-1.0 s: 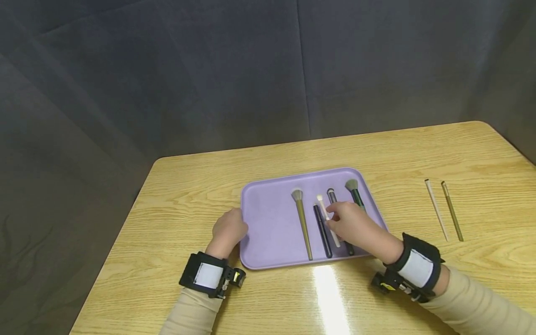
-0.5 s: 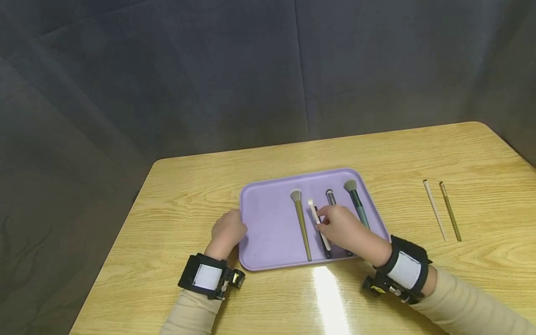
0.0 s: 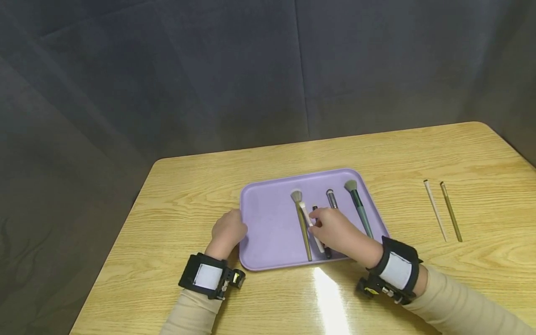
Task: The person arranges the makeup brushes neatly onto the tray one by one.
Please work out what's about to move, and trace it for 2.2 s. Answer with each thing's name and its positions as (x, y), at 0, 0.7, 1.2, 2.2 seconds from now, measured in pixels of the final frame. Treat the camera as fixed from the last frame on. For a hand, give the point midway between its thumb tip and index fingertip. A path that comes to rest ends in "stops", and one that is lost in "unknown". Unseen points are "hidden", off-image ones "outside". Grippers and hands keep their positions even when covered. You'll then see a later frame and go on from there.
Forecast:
short white fluffy brush: (312, 228) (300, 234) (294, 238) hidden
right hand: (308, 220) (297, 226) (291, 232) unknown

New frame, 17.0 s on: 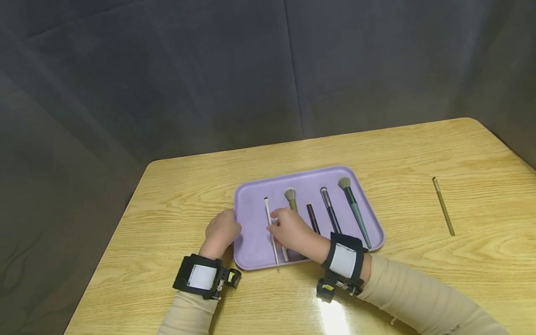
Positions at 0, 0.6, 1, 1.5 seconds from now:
right hand: (271, 218) (266, 226) (266, 228) unknown

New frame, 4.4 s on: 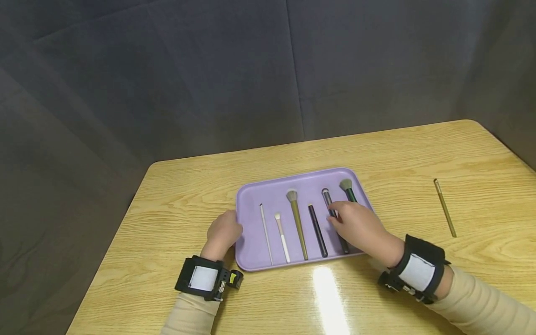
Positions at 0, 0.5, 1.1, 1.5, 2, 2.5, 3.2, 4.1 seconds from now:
right hand: (327, 211) (335, 210) (342, 208) (345, 207) (355, 207) (362, 205) (379, 205) unknown

